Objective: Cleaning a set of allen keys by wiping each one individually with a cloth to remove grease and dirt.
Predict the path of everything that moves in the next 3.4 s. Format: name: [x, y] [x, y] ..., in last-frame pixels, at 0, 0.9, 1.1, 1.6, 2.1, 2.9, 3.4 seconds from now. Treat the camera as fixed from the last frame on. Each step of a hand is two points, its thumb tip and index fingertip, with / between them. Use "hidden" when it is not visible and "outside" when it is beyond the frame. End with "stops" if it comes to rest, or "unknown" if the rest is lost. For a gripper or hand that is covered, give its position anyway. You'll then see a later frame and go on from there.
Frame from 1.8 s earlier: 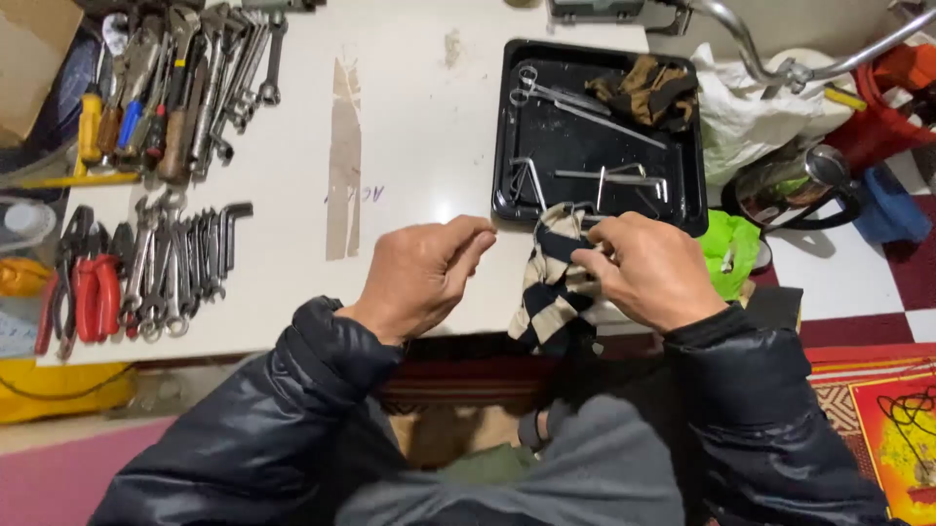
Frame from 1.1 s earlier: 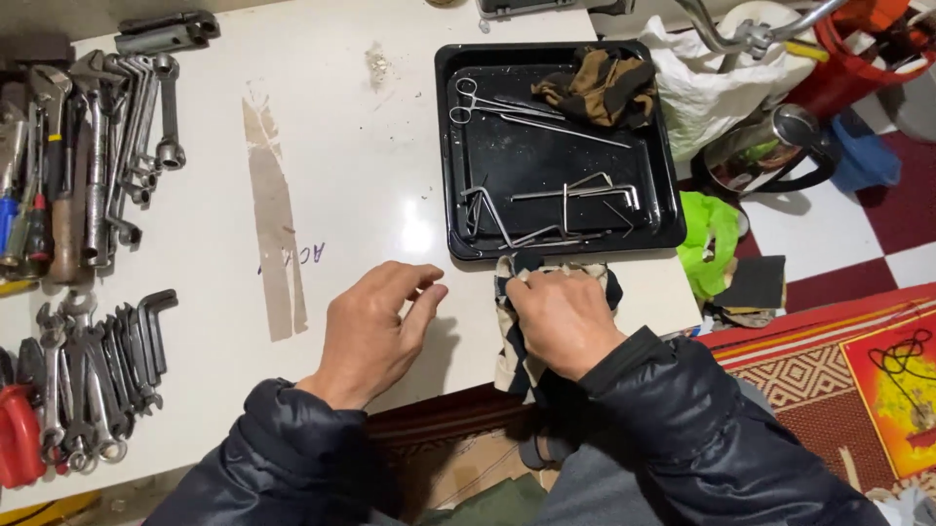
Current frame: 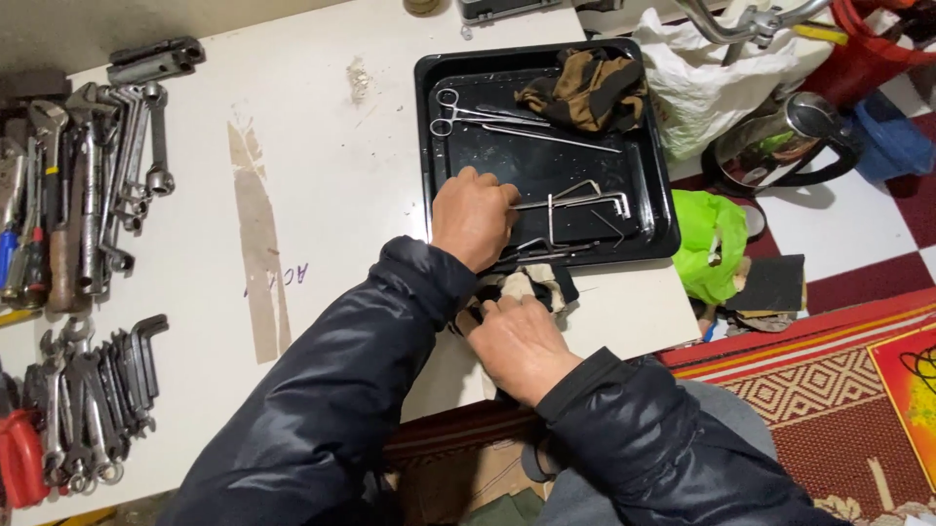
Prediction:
black and cream striped cloth: [524, 295] [520, 296] [520, 295] [456, 294] [417, 307] [408, 285] [420, 292]
long silver allen key: [567, 202] [536, 194] [513, 180] [426, 205] [440, 222] hidden hidden
left hand: [513, 214]/[511, 207] [492, 237]/[487, 226] [472, 235]/[464, 236] [413, 299]/[417, 292] [408, 332]/[425, 326] [411, 372]/[426, 379] [405, 365]/[425, 368]
right hand: [495, 334]/[489, 342] [498, 342]/[498, 346] [494, 336]/[485, 330] [474, 290]/[471, 252] [407, 272]/[409, 268] [412, 238]/[416, 230] [410, 234]/[417, 236]

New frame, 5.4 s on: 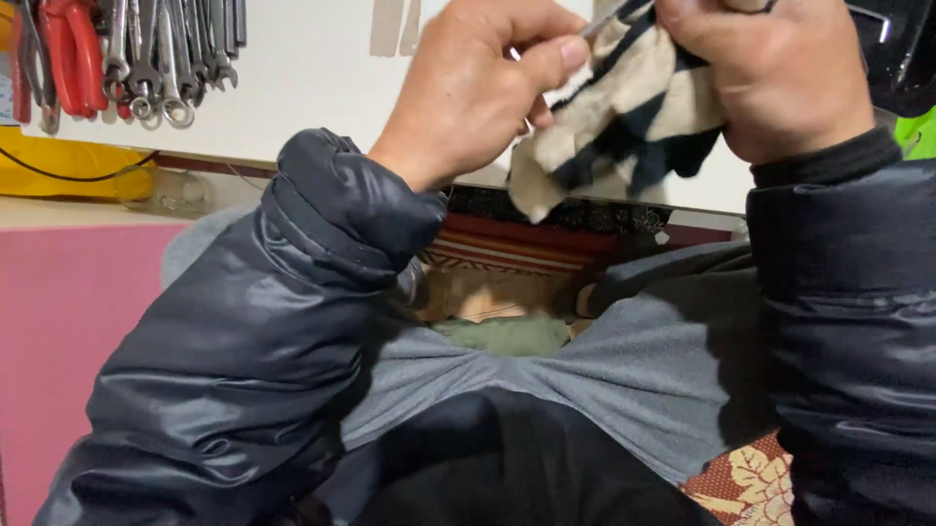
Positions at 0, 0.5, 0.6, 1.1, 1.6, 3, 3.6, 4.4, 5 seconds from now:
black and cream striped cloth: [632, 102] [637, 41] [638, 27] [695, 16] [662, 97] outside [568, 61] [694, 0] outside
long silver allen key: [614, 15] [604, 17] [597, 25] outside [645, 4] outside outside outside outside
left hand: [582, 46]/[591, 57] [578, 43]/[581, 59] [587, 58]/[590, 69] [592, 7]/[604, 3] [606, 45]/[620, 38] outside/[631, 63] [576, 18]/[567, 30] [632, 28]/[647, 67] [633, 31]/[631, 80]

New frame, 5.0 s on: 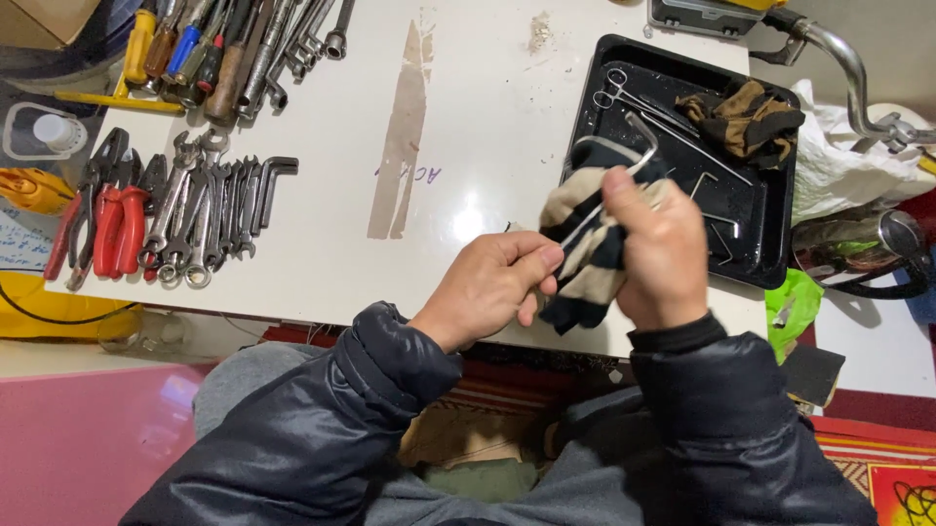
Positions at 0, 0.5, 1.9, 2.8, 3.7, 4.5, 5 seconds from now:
black and cream striped cloth: [592, 234] [584, 240] [594, 295] [562, 260] [569, 254] [559, 278] [580, 244]
long silver allen key: [603, 205] [609, 189] [554, 226] [506, 193] [579, 168] [618, 163] [622, 174]
left hand: [556, 249]/[559, 278] [560, 250]/[561, 253] [521, 258]/[526, 260] [525, 201]/[524, 246] [544, 258]/[550, 260] [537, 229]/[543, 257] [547, 244]/[543, 257]
right hand: [605, 169]/[571, 192] [587, 166]/[571, 188] [619, 201]/[592, 236] [557, 226]/[559, 233] [593, 207]/[544, 222] [559, 212]/[559, 218] [587, 190]/[584, 198]

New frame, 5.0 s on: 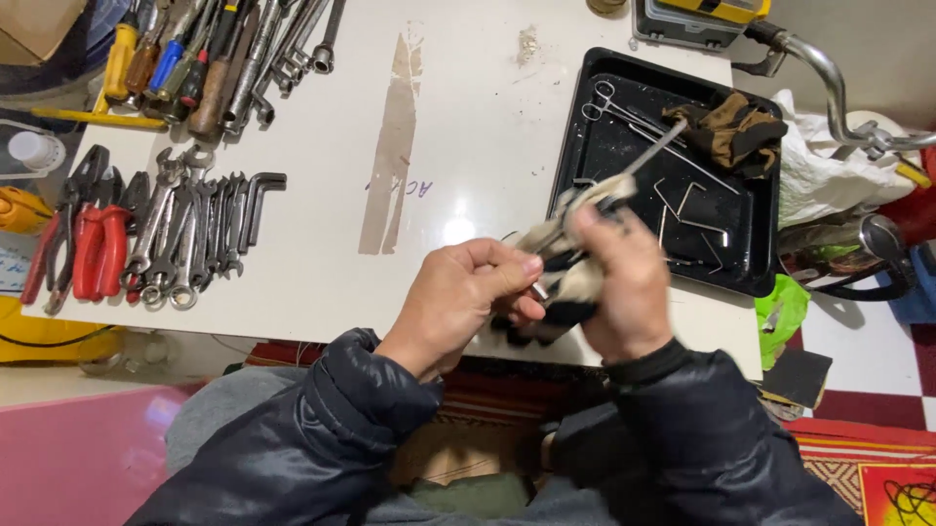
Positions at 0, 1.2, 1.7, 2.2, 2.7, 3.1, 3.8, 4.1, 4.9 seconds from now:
black and cream striped cloth: [570, 260] [602, 238] [601, 238] [622, 254] [616, 263] [617, 253] [614, 271] [612, 272] [605, 263]
long silver allen key: [611, 190] [591, 204] [579, 210] [559, 215] [553, 217] [567, 228] [573, 226] [559, 223] [555, 217]
left hand: [537, 261]/[534, 273] [532, 257]/[531, 263] [521, 256]/[519, 267] [489, 244]/[488, 248] [477, 236]/[471, 236] [499, 265]/[507, 252] [494, 254]/[503, 256] [480, 240]/[486, 241] [481, 230]/[482, 233]
right hand: [577, 206]/[573, 214] [629, 164]/[620, 171] [640, 160]/[634, 170] [658, 180]/[658, 184] [656, 184]/[649, 182] [671, 176]/[644, 165] [684, 173]/[649, 174] [665, 185]/[641, 181] [659, 186]/[639, 174]

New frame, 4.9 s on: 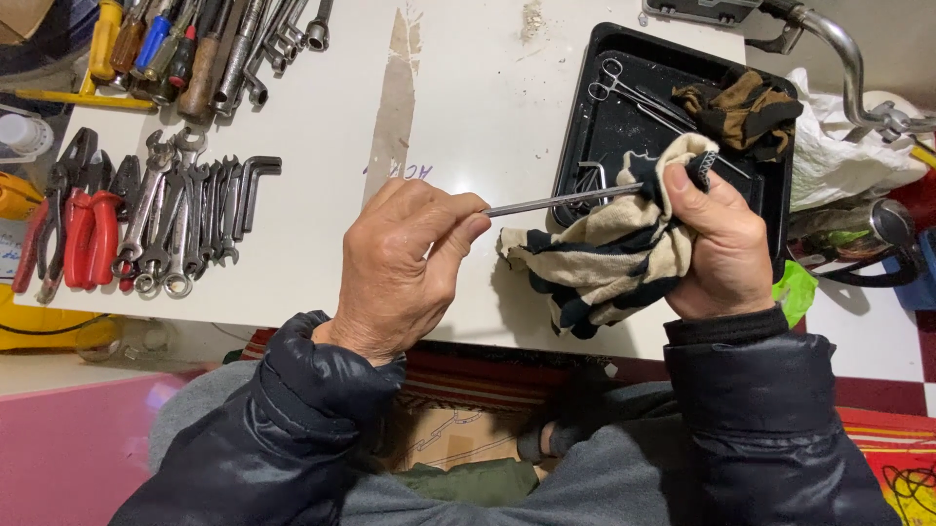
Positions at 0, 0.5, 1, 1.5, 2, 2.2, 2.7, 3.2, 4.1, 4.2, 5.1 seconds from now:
black and cream striped cloth: [611, 248] [571, 245] [595, 240] [610, 214] [563, 214] [554, 221] [512, 246] [552, 215] [569, 222] [545, 228] [581, 230]
long silver allen key: [562, 200] [583, 193] [588, 216] [569, 206] [586, 151] [556, 134] [516, 112] [511, 239] [569, 204] [588, 182] [547, 235]
left hand: [484, 215]/[485, 217] [508, 230]/[515, 231] [532, 253]/[545, 266] [510, 247]/[524, 261] [527, 223]/[542, 228] [510, 209]/[525, 214] [477, 187]/[496, 193] [507, 223]/[523, 227] [524, 242]/[535, 256] [522, 237]/[535, 245] [521, 257]/[529, 270]
right hand: [670, 168]/[648, 155] [608, 188]/[578, 183] [647, 159]/[631, 165] [694, 139]/[654, 137] [594, 169]/[556, 178] [639, 165]/[614, 172] [530, 254]/[526, 244] [583, 202]/[568, 165] [595, 165]/[583, 202] [564, 186]/[553, 233] [618, 161]/[598, 197]

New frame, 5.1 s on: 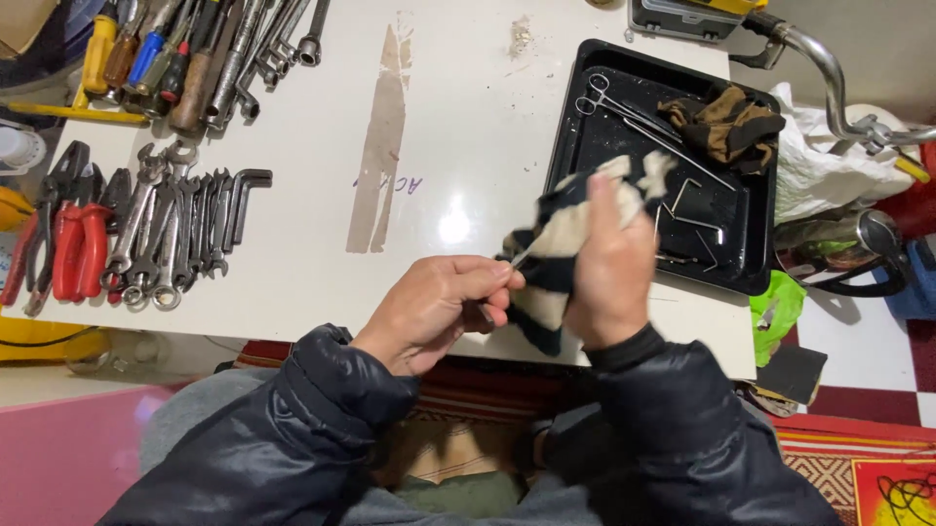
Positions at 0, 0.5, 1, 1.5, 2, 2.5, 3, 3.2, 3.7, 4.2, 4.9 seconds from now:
black and cream striped cloth: [567, 241] [549, 239] [523, 244] [525, 255] [514, 253] [553, 242] [552, 213] [547, 220] [553, 210] [562, 211] [535, 234]
long silver allen key: [534, 245] [509, 192] [520, 174] [526, 177] [550, 181] [549, 236] [552, 202] [558, 189] [559, 188] [566, 191] [574, 168]
left hand: [508, 268]/[517, 281] [462, 245]/[477, 256] [477, 235]/[494, 245] [479, 239]/[495, 252] [502, 239]/[516, 246] [516, 275]/[529, 289] [515, 234]/[523, 247] [508, 234]/[516, 241] [512, 230]/[521, 232] [520, 231]/[533, 233] [509, 232]/[513, 229]
right hand: [602, 173]/[583, 208] [575, 186]/[558, 191] [508, 225]/[511, 262] [508, 261]/[536, 266] [506, 238]/[517, 216] [589, 155]/[583, 178] [590, 129]/[574, 157] [578, 146]/[563, 167] [590, 140]/[574, 158] [599, 133]/[580, 154] [540, 184]/[530, 209]

